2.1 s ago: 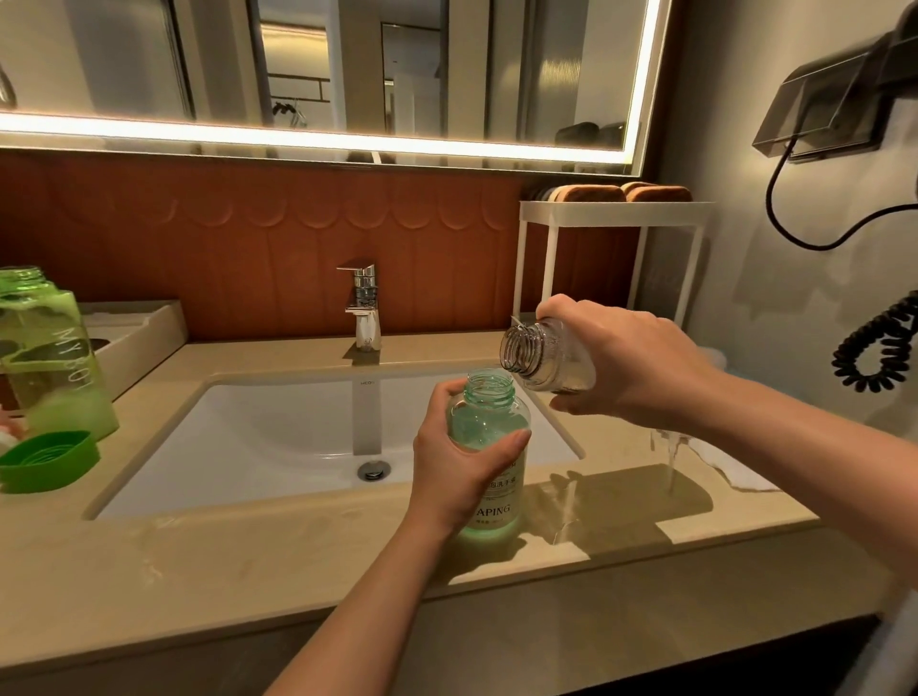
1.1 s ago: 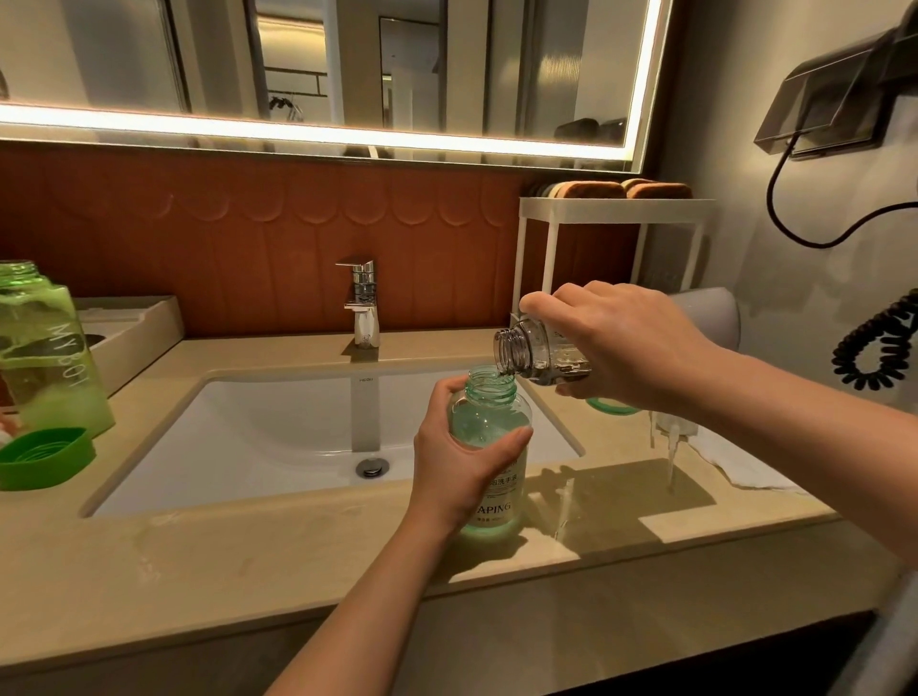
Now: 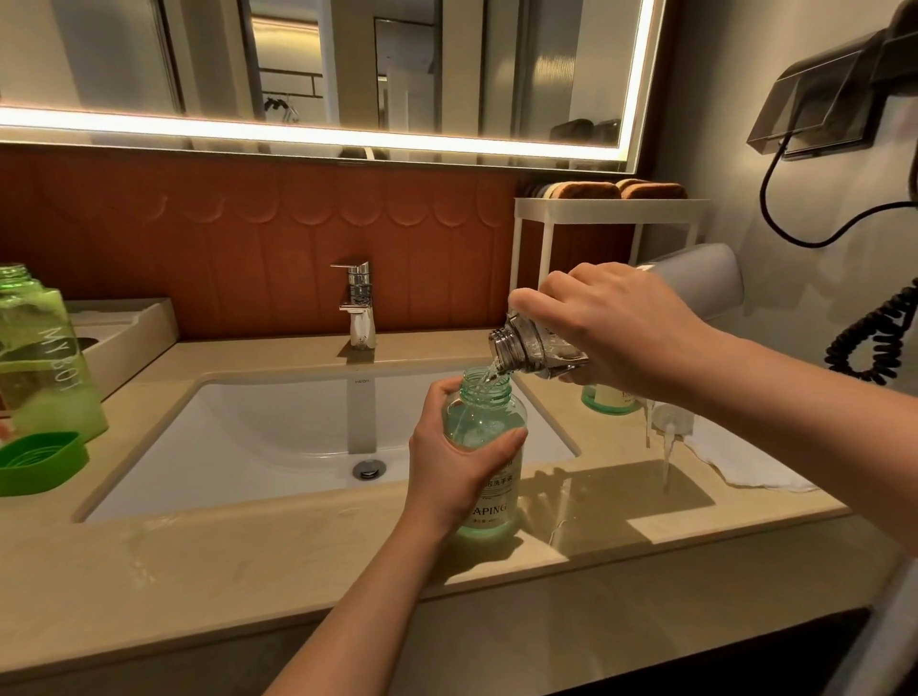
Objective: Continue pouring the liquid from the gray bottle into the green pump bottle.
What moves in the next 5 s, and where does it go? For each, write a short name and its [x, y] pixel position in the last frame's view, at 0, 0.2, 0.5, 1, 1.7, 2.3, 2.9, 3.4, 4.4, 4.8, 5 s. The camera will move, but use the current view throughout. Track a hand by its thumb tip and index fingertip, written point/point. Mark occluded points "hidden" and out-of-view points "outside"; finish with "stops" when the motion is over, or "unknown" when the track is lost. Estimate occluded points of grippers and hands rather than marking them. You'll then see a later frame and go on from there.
translucent gray bottle: [624, 311] [624, 304] [623, 288] [607, 262] [595, 250] [611, 279] [583, 373] [629, 389] [673, 335] stops
green pump bottle: [486, 456] [486, 455] [486, 455] [485, 455] [485, 456] [485, 458] [486, 458] [498, 449] [596, 427] [617, 421] [614, 423]
left hand: [532, 435]/[483, 387] [528, 436]/[483, 386] [532, 438]/[483, 386] [529, 439]/[484, 385] [526, 439]/[485, 387] [526, 438]/[486, 387] [531, 438]/[485, 386] [553, 434]/[497, 383] [637, 414]/[596, 373] [666, 407]/[614, 365] [662, 414]/[614, 369]
right hand: [546, 366]/[502, 288] [549, 361]/[498, 286] [550, 343]/[489, 282] [536, 325]/[471, 292] [521, 318]/[455, 302] [537, 339]/[473, 297] [525, 406]/[532, 312] [601, 342]/[653, 297] [687, 381]/[702, 373] [660, 392]/[695, 399] [652, 396]/[692, 402]

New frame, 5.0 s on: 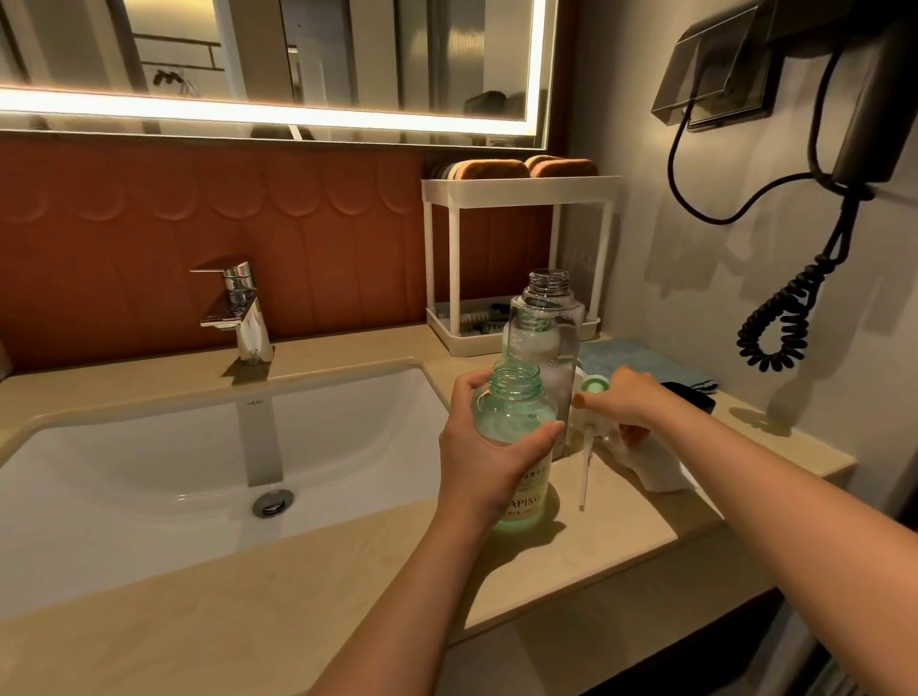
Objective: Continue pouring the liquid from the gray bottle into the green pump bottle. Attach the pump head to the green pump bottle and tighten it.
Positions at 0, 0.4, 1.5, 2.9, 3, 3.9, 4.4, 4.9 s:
green pump bottle: [515, 448] [518, 446] [519, 453] [518, 485] stops
green and white pump head: [592, 412] [597, 412] [689, 293] [525, 379] stops
left hand: [567, 431]/[512, 382] [572, 428]/[514, 376] [564, 429]/[511, 378] [573, 456]/[514, 400] [568, 454]/[514, 400] [569, 460]/[519, 399] [559, 455]/[521, 396] [563, 454]/[517, 399]
right hand: [569, 396]/[611, 397] [573, 403]/[605, 409] [689, 261]/[673, 279] [532, 378]/[502, 355] [516, 385]/[500, 345] [525, 395]/[491, 364] [475, 399]/[486, 356] [521, 375]/[487, 343]

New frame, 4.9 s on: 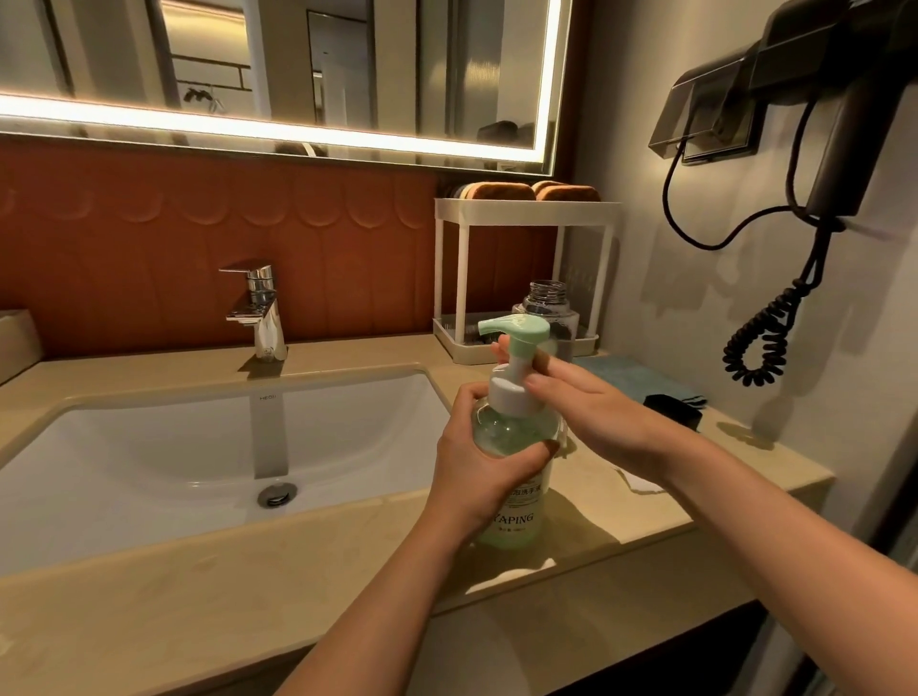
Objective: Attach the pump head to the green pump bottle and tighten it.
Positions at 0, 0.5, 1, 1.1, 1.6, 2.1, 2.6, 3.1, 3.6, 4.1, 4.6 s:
green pump bottle: [514, 472] [514, 471] [513, 473] [514, 473] [517, 472] [516, 474] [508, 475] [511, 479] [505, 480] [467, 392] [479, 364]
green and white pump head: [518, 370] [520, 368] [517, 372] [517, 371] [523, 371] [520, 373] [516, 371] [518, 376] [515, 379] [462, 311] [479, 298]
left hand: [554, 444]/[514, 391] [552, 445]/[514, 392] [557, 450]/[516, 394] [557, 448]/[515, 392] [569, 451]/[518, 385] [563, 454]/[523, 391] [549, 463]/[530, 396] [554, 461]/[515, 387] [554, 455]/[512, 393] [496, 357]/[456, 335] [501, 337]/[466, 312]
right hand: [518, 369]/[490, 341] [469, 387]/[496, 353] [514, 373]/[488, 361] [517, 383]/[492, 363] [456, 383]/[482, 346] [508, 383]/[479, 360] [470, 416]/[447, 367] [465, 387]/[475, 376] [539, 369]/[523, 352] [575, 382]/[584, 355] [531, 390]/[544, 347]

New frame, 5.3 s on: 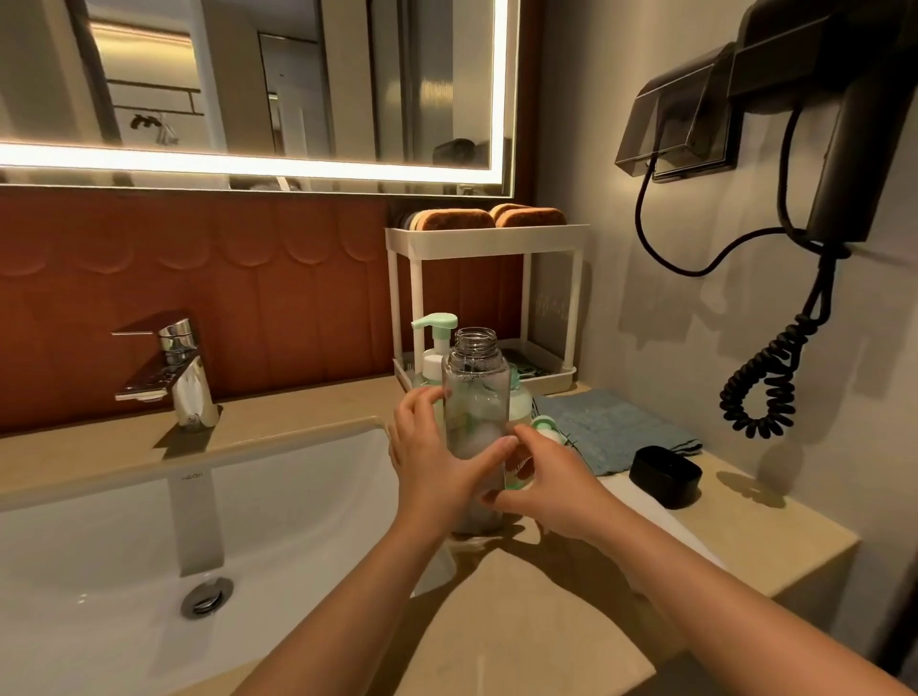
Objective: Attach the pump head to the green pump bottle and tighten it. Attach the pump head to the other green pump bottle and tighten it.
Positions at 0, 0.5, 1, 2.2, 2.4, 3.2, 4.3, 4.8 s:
translucent gray bottle: [476, 428] [445, 409] [450, 398] [439, 420] stops
green pump bottle: [518, 405] [501, 430] [509, 455] [508, 557] [505, 554] [501, 549] [479, 657] [482, 637]
green and white pump head: [546, 432] [546, 432] [546, 432] [546, 432] [547, 460] [550, 423] [557, 433] [450, 561]
left hand: [517, 432]/[448, 378] [480, 412]/[422, 373] [473, 398]/[425, 365] [570, 522]/[502, 452] [562, 533]/[501, 451] [558, 529]/[499, 449] [553, 603]/[482, 513] [535, 567]/[470, 493]
right hand: [476, 491]/[487, 435] [476, 418]/[501, 344] [486, 444]/[496, 384] [553, 447]/[560, 442] [536, 433]/[564, 421] [533, 404]/[558, 414] [518, 374]/[519, 380] [452, 451]/[446, 433]

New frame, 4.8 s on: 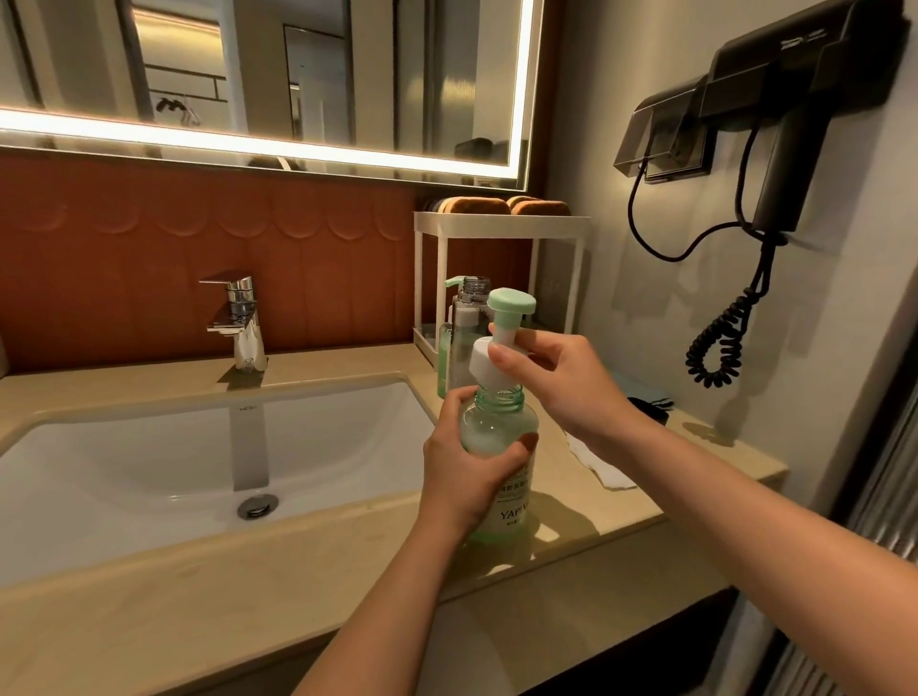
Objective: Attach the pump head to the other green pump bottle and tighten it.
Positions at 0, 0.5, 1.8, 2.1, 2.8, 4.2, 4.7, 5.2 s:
green pump bottle: [499, 466] [477, 471] [491, 468] [493, 463] [490, 470] [490, 468] [490, 456] [480, 474]
green and white pump head: [501, 346] [493, 374] [496, 372] [497, 370] [499, 372] [498, 378] stops
left hand: [535, 435]/[491, 390] [539, 441]/[495, 398] [538, 441]/[498, 396] [529, 446]/[491, 381] [535, 445]/[497, 394] [540, 445]/[497, 395] [524, 451]/[498, 393] [525, 461]/[499, 396]
right hand: [486, 344]/[483, 331] [492, 380]/[475, 366] [478, 384]/[491, 365] [440, 375]/[462, 348] [462, 392]/[485, 353] [493, 390]/[469, 370] [439, 400]/[432, 359] [449, 404]/[436, 362]

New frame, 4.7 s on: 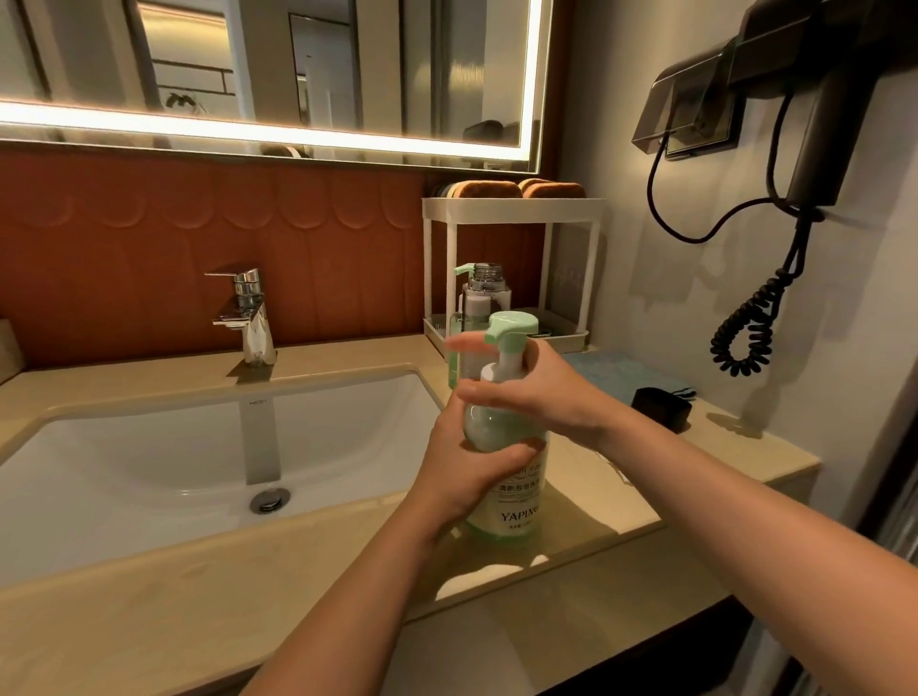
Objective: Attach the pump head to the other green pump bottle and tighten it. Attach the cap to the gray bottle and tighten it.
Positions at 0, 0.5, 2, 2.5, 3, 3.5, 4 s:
translucent gray bottle: [482, 316] [482, 316] [482, 316] [497, 317] [495, 311] [503, 312] [560, 330]
green pump bottle: [505, 465] [492, 487] [628, 445] [575, 336] [540, 300] [546, 292] [546, 292]
green and white pump head: [509, 364] [508, 370] [569, 350] [561, 307] [540, 284] stops
left hand: [540, 445]/[512, 385] [541, 456]/[512, 387] [560, 437]/[530, 370] [502, 341]/[463, 311] [526, 299]/[467, 266] [529, 306]/[482, 275] [588, 358]/[537, 304]
right hand: [449, 392]/[442, 349] [460, 396]/[445, 353] [528, 403]/[545, 339] [535, 354]/[552, 309] [523, 329]/[537, 294] [532, 318]/[568, 277] [612, 399]/[647, 367]

